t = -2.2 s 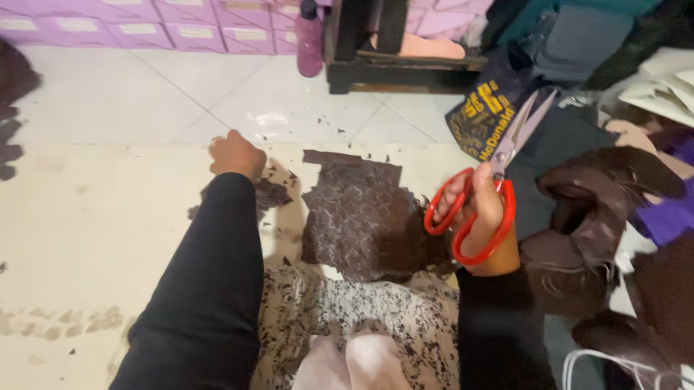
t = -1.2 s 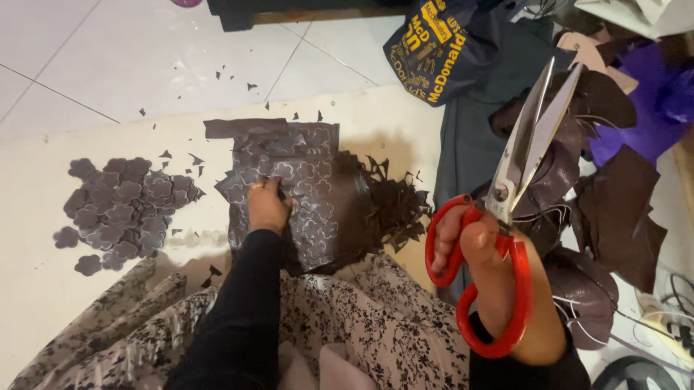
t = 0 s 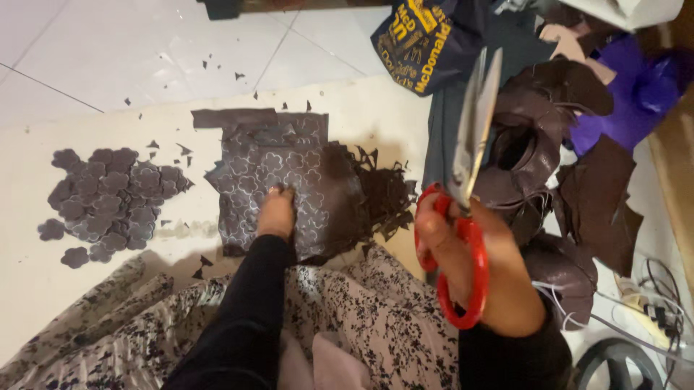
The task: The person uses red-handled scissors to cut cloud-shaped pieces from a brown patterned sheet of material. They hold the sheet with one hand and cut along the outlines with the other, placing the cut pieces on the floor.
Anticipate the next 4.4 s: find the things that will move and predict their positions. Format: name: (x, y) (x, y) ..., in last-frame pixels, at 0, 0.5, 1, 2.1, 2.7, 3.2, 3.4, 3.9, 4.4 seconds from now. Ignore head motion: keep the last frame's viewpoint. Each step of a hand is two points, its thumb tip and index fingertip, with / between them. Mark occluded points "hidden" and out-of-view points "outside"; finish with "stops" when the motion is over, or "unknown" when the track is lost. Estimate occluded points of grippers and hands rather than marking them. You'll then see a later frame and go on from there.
red-handled scissors: (458, 204) (442, 204) (415, 202) (402, 191) (443, 84) (449, 55) (429, 47) (451, 15) (438, 12)
brown sheet with cloud outlines: (298, 206) (284, 207) (291, 204) (324, 218) hidden hidden hidden hidden hidden
left hand: (289, 198)/(293, 181) (334, 206)/(343, 196) (295, 210)/(252, 183) (294, 161)/(297, 154) outside outside outside (140, 5)/outside outside
right hand: (422, 215)/(427, 240) (401, 226)/(407, 239) (377, 225)/(391, 239) (368, 217)/(384, 232) (402, 73)/(406, 100) (382, 63)/(407, 64) (361, 60)/(389, 62) (380, 26)/(408, 21) (362, 25)/(392, 24)

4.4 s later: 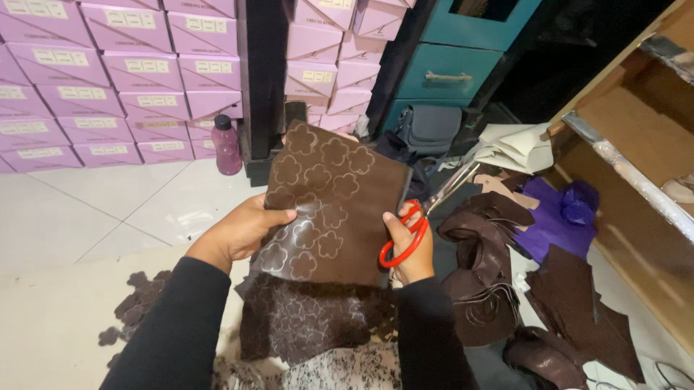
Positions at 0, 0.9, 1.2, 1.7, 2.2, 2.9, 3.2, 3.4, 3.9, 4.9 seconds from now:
red-handled scissors: (423, 212) (426, 212) (414, 209) (411, 210) (415, 209) (413, 208) (411, 208) (398, 212) (408, 209) (385, 216)
brown sheet with cloud outlines: (333, 208) (332, 204) (319, 185) (315, 184) (316, 184) (314, 182) (316, 178) (301, 161) (319, 188) (301, 176)
left hand: (294, 213)/(303, 204) (293, 206)/(301, 193) (282, 197)/(290, 183) (274, 186)/(284, 180) (272, 185)/(283, 180) (272, 186)/(282, 179) (275, 182)/(285, 177) (271, 171)/(283, 164) (249, 161)/(286, 156) (276, 167)/(305, 168)
right hand: (387, 219)/(402, 218) (394, 217)/(404, 215) (381, 222)/(394, 219) (383, 224)/(392, 217) (389, 226)/(393, 217) (378, 219)/(392, 216) (377, 215)/(390, 217) (371, 214)/(380, 219) (377, 221)/(388, 212) (365, 216)/(357, 218)

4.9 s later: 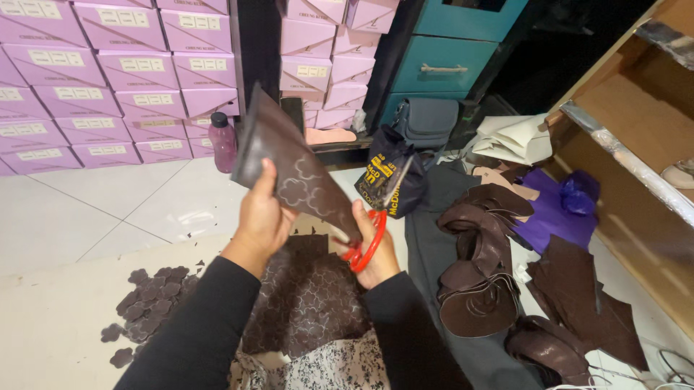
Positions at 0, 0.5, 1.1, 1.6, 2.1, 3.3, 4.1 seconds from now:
red-handled scissors: (384, 210) (422, 203) (432, 205) (418, 202) (351, 253) (325, 250) (320, 249)
brown sheet with cloud outlines: (293, 169) (332, 187) (346, 171) (324, 150) (270, 115) (314, 128) (308, 128)
left hand: (265, 160)/(296, 160) (285, 197)/(302, 181) (306, 194)/(300, 219) (276, 161)/(282, 168) (232, 147)/(245, 159) (270, 159)/(280, 156) (265, 156)/(276, 153)
right hand: (363, 211)/(355, 214) (390, 222)/(391, 193) (394, 214)/(401, 186) (390, 203)/(388, 197) (340, 258)/(342, 267) (314, 260)/(316, 272) (310, 260)/(314, 273)

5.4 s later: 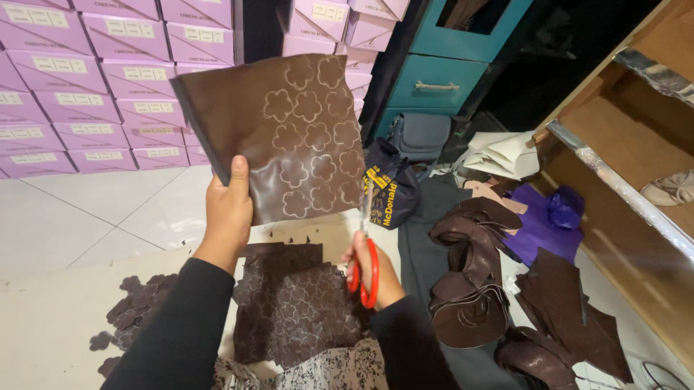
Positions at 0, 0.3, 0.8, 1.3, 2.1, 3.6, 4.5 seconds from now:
red-handled scissors: (364, 232) (401, 224) (395, 225) (403, 224) (420, 230) (388, 227) (418, 233)
brown sheet with cloud outlines: (282, 136) (309, 209) (299, 251) (309, 203) (331, 212) (293, 175) (334, 226)
left hand: (238, 161)/(244, 156) (267, 184)/(277, 193) (259, 189)/(276, 197) (253, 186)/(270, 187) (224, 168)/(280, 194) (297, 199)/(306, 199) (270, 209)/(297, 196)
right hand: (359, 235)/(347, 256) (400, 225)/(378, 234) (376, 242)/(370, 223) (370, 234)/(370, 210) (385, 233)/(395, 236) (370, 227)/(361, 232) (388, 252)/(382, 226)

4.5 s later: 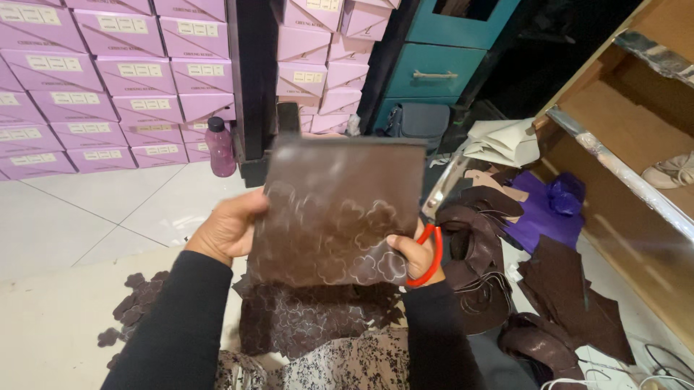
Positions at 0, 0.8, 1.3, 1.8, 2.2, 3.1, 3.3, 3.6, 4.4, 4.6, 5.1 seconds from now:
red-handled scissors: (427, 219) (417, 209) (427, 212) (440, 211) (392, 177) (334, 224) (335, 222) (327, 231) (331, 227) stops
brown sheet with cloud outlines: (338, 213) (333, 211) (351, 218) (352, 226) (307, 157) (262, 122) (281, 129) (234, 114) (275, 125) (276, 123) (275, 119)
left hand: (270, 196)/(299, 183) (291, 200)/(299, 198) (309, 204)/(314, 198) (325, 256)/(324, 227) (301, 195)/(285, 208) (294, 176)/(290, 170) (302, 192)/(296, 183) (277, 174)/(277, 169) (297, 192)/(296, 184) (299, 190)/(296, 179) (301, 186)/(293, 169)
right hand: (396, 240)/(389, 212) (386, 221)/(383, 205) (396, 228)/(392, 201) (395, 215)/(405, 192) (363, 187)/(370, 190) (323, 236)/(325, 245) (326, 235)/(323, 244) (320, 244)/(325, 257) (331, 236)/(323, 252) (333, 235)/(326, 250) (330, 234)/(331, 256)

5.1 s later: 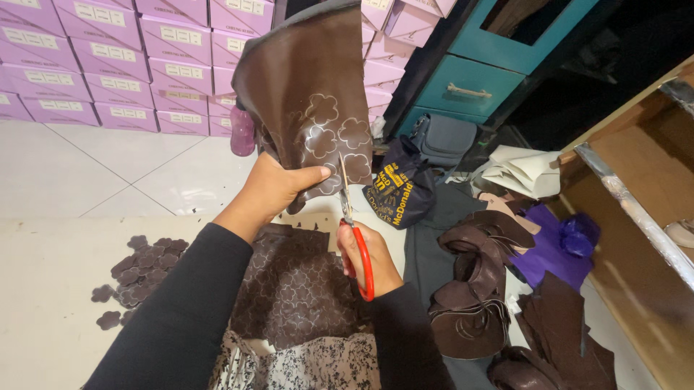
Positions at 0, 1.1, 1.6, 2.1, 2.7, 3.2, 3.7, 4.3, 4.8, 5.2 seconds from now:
red-handled scissors: (348, 218) (348, 220) (349, 216) (351, 216) (351, 215) (352, 215) (354, 214) (356, 213) (369, 215) (369, 215)
brown sheet with cloud outlines: (311, 100) (329, 123) (319, 112) (330, 123) (332, 126) (332, 128) (340, 137) (336, 135) (348, 144) (346, 143)
left hand: (325, 173)/(320, 154) (329, 187)/(331, 167) (328, 172)/(329, 160) (336, 184)/(334, 169) (338, 188)/(337, 171) (337, 189)/(336, 170) (336, 199)/(337, 191) (328, 173)/(330, 175) (347, 189)/(343, 200) (346, 187)/(344, 195)
right hand: (345, 228)/(341, 250) (342, 228)/(342, 248) (341, 222)/(344, 248) (343, 218)/(336, 243) (343, 216)/(339, 243) (343, 216)/(342, 245) (347, 216)/(341, 242) (342, 230)/(341, 234) (355, 225)/(353, 233) (353, 221)/(351, 232)

